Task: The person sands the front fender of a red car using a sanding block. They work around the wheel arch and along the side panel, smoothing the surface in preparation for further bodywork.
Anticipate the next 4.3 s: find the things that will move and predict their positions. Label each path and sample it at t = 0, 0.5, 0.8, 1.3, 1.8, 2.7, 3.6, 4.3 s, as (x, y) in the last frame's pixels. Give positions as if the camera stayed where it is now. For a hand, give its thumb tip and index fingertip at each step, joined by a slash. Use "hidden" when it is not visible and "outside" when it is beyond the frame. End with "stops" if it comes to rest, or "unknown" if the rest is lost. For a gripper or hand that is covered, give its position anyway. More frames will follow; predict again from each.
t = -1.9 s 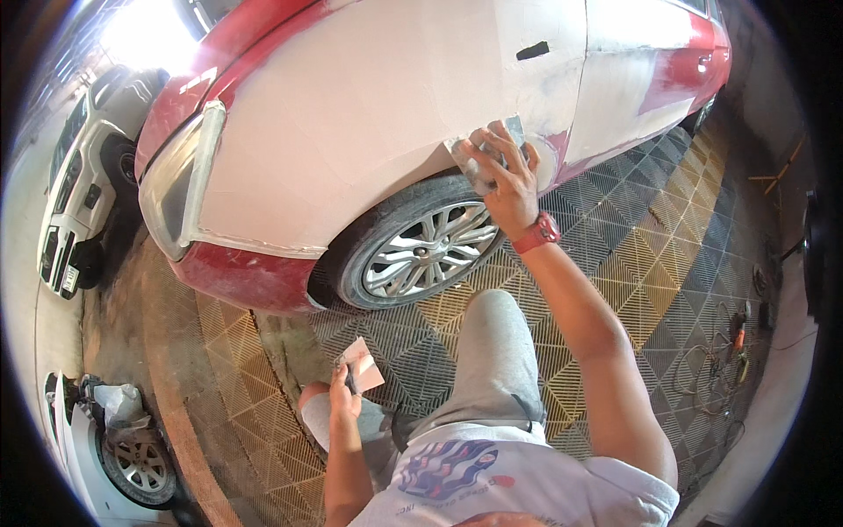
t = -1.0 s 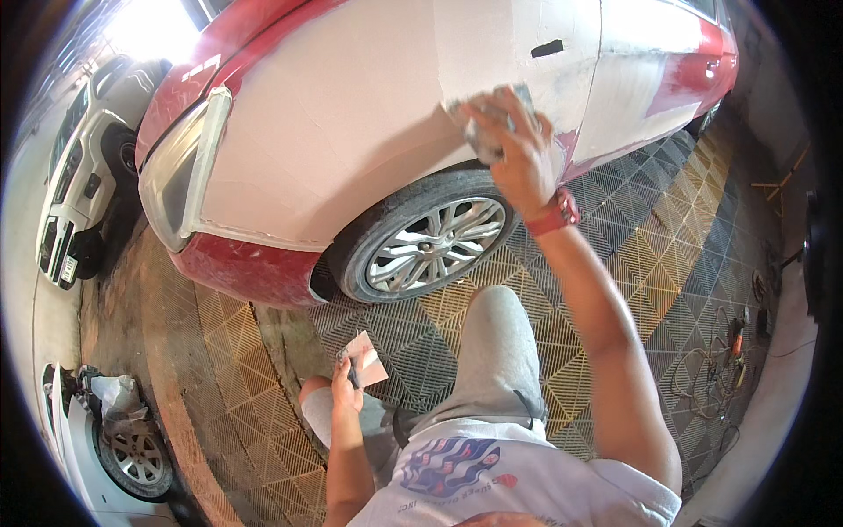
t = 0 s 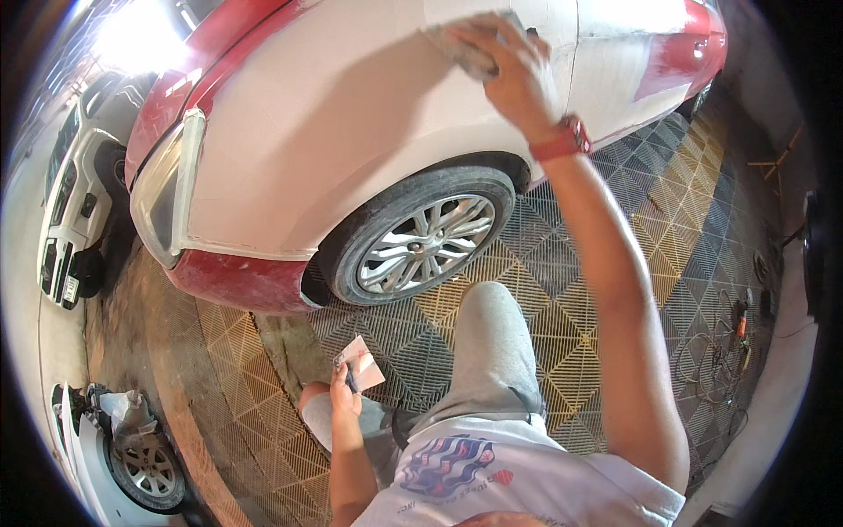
wide metal filler spreader: (474, 43) (504, 120) (490, 125) (469, 133) (536, 51) (447, 300) (356, 379) (342, 251)
putty knife coated with pink filler: (360, 365) (363, 362) (363, 364) (362, 364) (362, 363) (369, 358) (348, 345) (342, 335)
left hand: (342, 362)/(344, 354) (345, 359)/(346, 352) (344, 361)/(346, 353) (343, 362)/(347, 354) (344, 360)/(347, 353) (350, 355)/(358, 342) (326, 352)/(330, 338) (323, 343)/(327, 331)
right hand: (489, 62)/(448, 30) (504, 133)/(481, 105) outside (481, 159)/(446, 125) (539, 70)/(533, 42) (451, 298)/(447, 272) (394, 390)/(339, 395) (337, 260)/(334, 213)

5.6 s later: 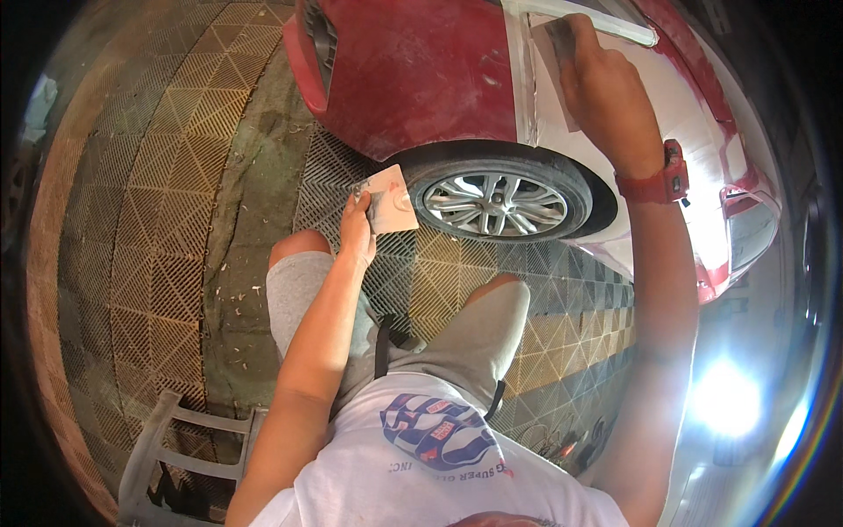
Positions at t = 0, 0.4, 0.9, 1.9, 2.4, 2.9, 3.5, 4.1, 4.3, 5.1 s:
wide metal filler spreader: (557, 63) (551, 84) (553, 123) (466, 273) (463, 259) (490, 251) (508, 251) (573, 165) (570, 181) (591, 164)
putty knife coated with pink filler: (387, 200) (386, 197) (384, 196) (409, 226) (436, 216) (447, 223) (342, 204) (326, 214) stops
left hand: (364, 191)/(371, 183) (364, 186)/(370, 178) (361, 186)/(367, 180) (391, 213)/(393, 202) (423, 217)/(421, 209) (437, 199)/(435, 187) (332, 189)/(333, 181) (314, 204)/(324, 203) stops
right hand: (569, 59)/(571, 25) (566, 95)/(571, 57) (562, 140)/(568, 108) (462, 285)/(460, 252) (461, 294)/(440, 266) (495, 273)/(482, 240) (509, 261)/(512, 237) (541, 163)/(558, 145) (538, 182)/(557, 163) (557, 162)/(578, 142)

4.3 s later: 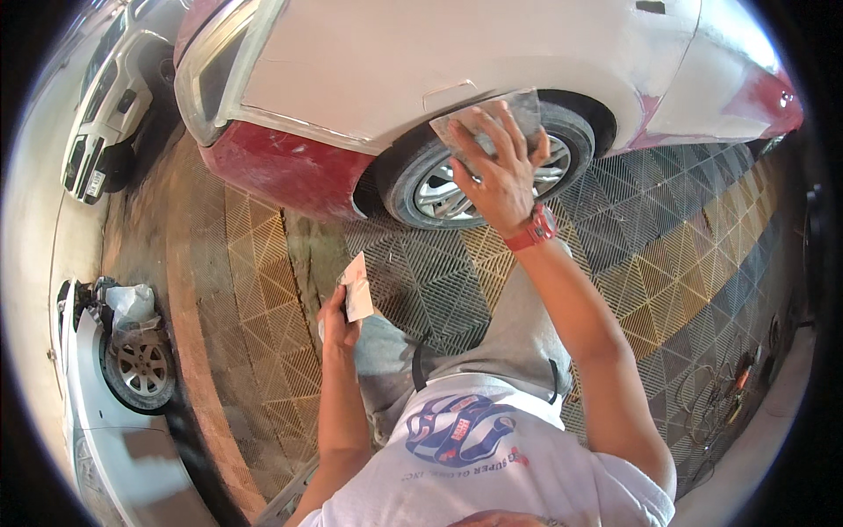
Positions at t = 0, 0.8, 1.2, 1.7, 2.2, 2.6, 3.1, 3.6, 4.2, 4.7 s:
wide metal filler spreader: (487, 126) (478, 93) (496, 114) (516, 97) (531, 84) (538, 116) (553, 97) (575, 89) (599, 101) (569, 111)
right hand: (454, 158)/(448, 127) (443, 129)/(433, 94) (467, 147)/(460, 117) (480, 123)/(479, 94) (492, 107)/(497, 67) (503, 135)/(509, 101) (514, 115)/(522, 84) (538, 98)/(553, 65) (563, 106)/(585, 79) (534, 126)/(551, 98)

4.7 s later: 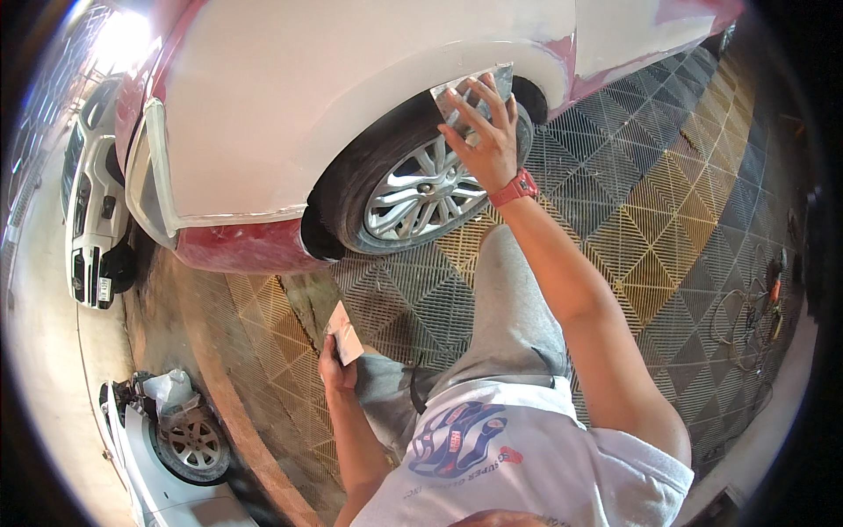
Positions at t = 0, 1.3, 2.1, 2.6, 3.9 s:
wide metal filler spreader: (473, 97) (500, 96) (535, 87) (540, 94) (558, 89)
right hand: (445, 128)/(447, 94) (473, 114)/(485, 80) (505, 97)/(522, 68) (515, 104)/(536, 78) (542, 92)/(558, 75)

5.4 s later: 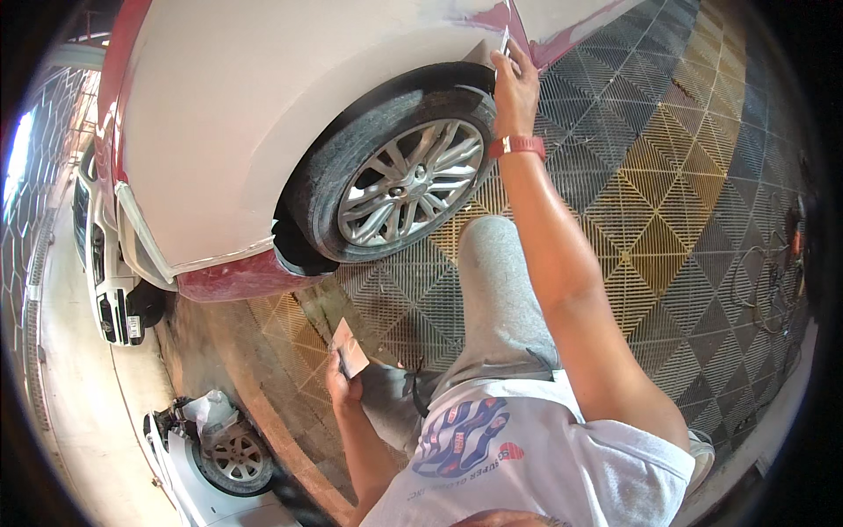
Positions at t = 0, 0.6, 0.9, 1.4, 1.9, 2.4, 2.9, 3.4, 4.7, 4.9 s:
wide metal filler spreader: (506, 46) (441, 108) (499, 64) (507, 56) (478, 122) (423, 264) (433, 211) (497, 177) (485, 62) (465, 87)
putty knife coated with pink filler: (349, 349) (350, 347) (347, 354) (349, 350) (346, 319) (359, 265) (374, 256) (357, 201) (342, 186) (341, 185)
left hand: (334, 351)/(342, 338) (333, 349)/(343, 338) (332, 356)/(340, 345) (334, 351)/(342, 340) (329, 324)/(332, 310) (341, 274)/(337, 262) (347, 254)/(347, 236) (332, 192)/(336, 176) (326, 165)/(331, 151) (326, 164)/(332, 151)
right hand: (493, 52)/(508, 42) (410, 131)/(427, 94) (481, 71)/(501, 46) (491, 67)/(505, 43) (458, 139)/(473, 105) (440, 291)/(403, 294) (454, 228)/(417, 214) (501, 194)/(499, 157) (463, 76)/(476, 45) (443, 107)/(455, 74)

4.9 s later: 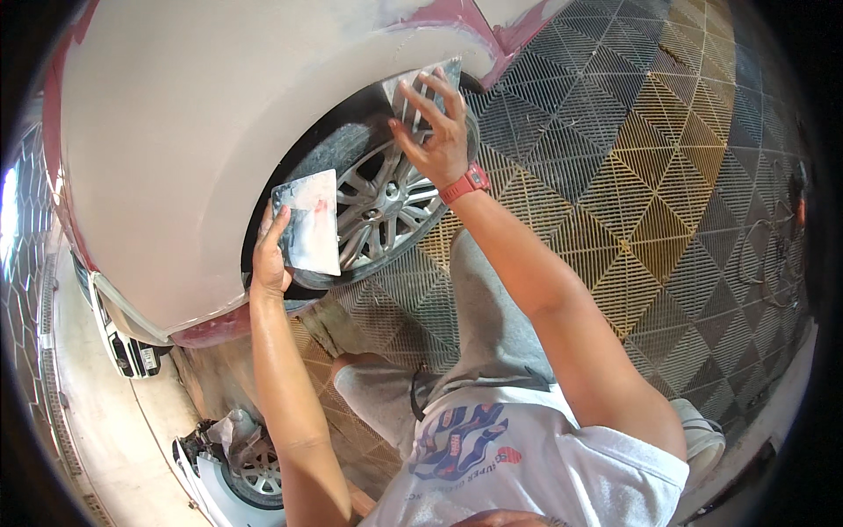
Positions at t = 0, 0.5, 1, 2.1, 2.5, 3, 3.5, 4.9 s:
wide metal filler spreader: (421, 95) (436, 66) (471, 71) (449, 101) (466, 81) (467, 67) (492, 77) (476, 95)
right hand: (400, 121)/(406, 83) (412, 88)/(420, 49) (446, 85)/(463, 52) (427, 116)/(442, 81) (437, 95)/(458, 64) (442, 81)/(460, 50) (471, 86)/(488, 63) (463, 103)/(478, 80)

